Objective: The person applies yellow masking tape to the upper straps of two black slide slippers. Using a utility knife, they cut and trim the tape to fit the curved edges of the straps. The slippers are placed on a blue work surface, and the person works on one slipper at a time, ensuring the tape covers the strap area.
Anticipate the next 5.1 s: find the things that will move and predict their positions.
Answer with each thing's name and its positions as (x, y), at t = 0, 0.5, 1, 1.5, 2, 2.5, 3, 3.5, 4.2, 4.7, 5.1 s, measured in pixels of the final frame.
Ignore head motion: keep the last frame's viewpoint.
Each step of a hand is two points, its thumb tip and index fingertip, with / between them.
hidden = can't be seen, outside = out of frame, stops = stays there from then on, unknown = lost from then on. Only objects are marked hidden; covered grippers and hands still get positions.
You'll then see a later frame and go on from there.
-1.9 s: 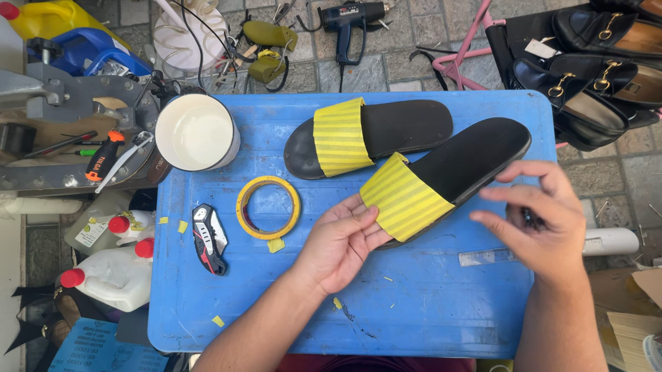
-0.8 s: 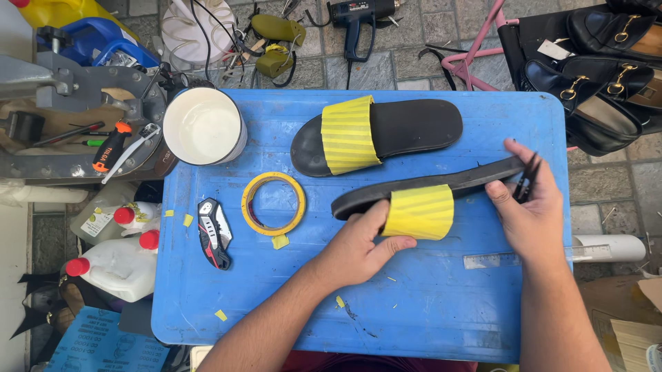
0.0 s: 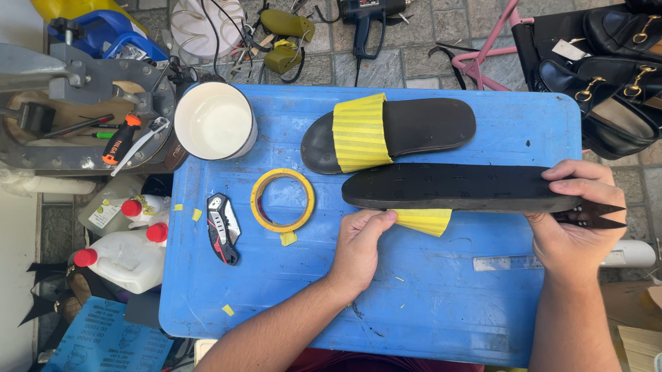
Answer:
black slide slipper with yellow-taped strap: (455, 192) (454, 189) (461, 180) (449, 198) (426, 201) (425, 215) (426, 216) (430, 218) (468, 215) (475, 210) (472, 210)
black thread snips: (590, 216) (579, 205) (574, 192) (568, 197) (559, 197) (501, 180) (514, 181) (540, 175) (500, 159) stops
left hand: (389, 216)/(401, 229) (382, 218)/(400, 221) (426, 232)/(424, 209) (427, 244)/(435, 223) (407, 215)/(414, 196) (403, 203)/(418, 196) (400, 204)/(411, 198) (402, 209)/(417, 200) (377, 206)/(409, 197) (379, 219)/(410, 204) (382, 223)/(416, 196)
right hand: (515, 207)/(559, 191) (510, 199)/(552, 182) (521, 182)/(560, 147) (517, 184)/(558, 152) (512, 184)/(524, 170) (453, 208)/(494, 167) (473, 194)/(510, 158) (521, 180)/(543, 148) (516, 244)/(560, 153) (573, 212)/(562, 153) (604, 179)/(564, 164)

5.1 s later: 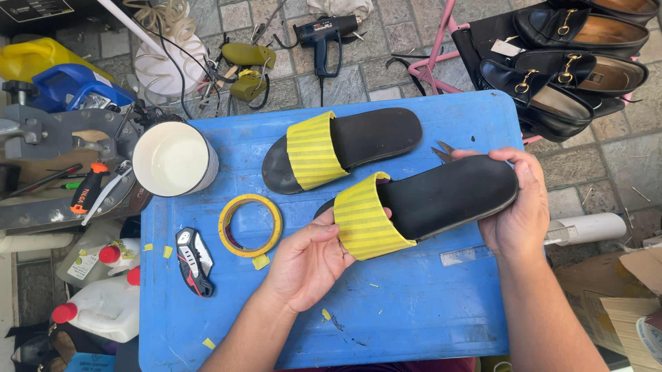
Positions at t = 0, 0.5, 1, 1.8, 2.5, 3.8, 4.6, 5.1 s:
black slide slipper with yellow-taped strap: (419, 204) (451, 193) (435, 181) (438, 195) (425, 197) (411, 192) (406, 225) (401, 239)
left hand: (334, 226)/(367, 197) (306, 211)/(343, 202) (341, 208)/(348, 201) (340, 216)/(343, 190) (330, 220)/(346, 212) (320, 217)/(332, 201) (336, 285)/(342, 258) (163, 337)/(157, 332)
right hand: (529, 159)/(495, 150) (541, 188)/(525, 162) (525, 183)/(537, 140) (508, 199)/(522, 171) (512, 167)/(503, 145) (450, 190)/(462, 179) (446, 256)/(464, 226) (438, 274)/(450, 241)

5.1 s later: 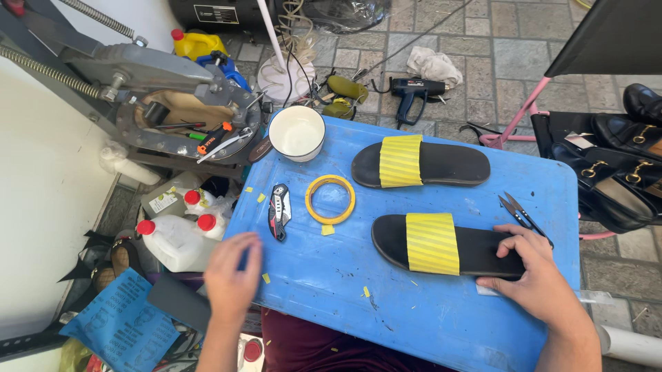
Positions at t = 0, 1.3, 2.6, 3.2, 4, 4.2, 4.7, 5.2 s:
clear plastic ruler: (579, 296) (579, 296) (608, 277) (574, 285) (580, 310) stops
blue plastic table: (401, 238) (401, 238) (401, 238) (401, 238) (414, 235) (422, 239) (450, 277) (412, 230)
left hand: (256, 245)/(254, 240) (246, 240)/(233, 228) (251, 228)/(252, 231) (250, 220)/(249, 224) (250, 229)/(249, 228) (254, 227)/(253, 224) (278, 229)/(276, 228) (249, 221)/(229, 212)
right hand: (481, 286)/(500, 258) (485, 284)/(492, 250) (571, 289)/(593, 270) (567, 312)/(586, 296) (597, 288)/(591, 287) (614, 302)/(599, 293) outside outside

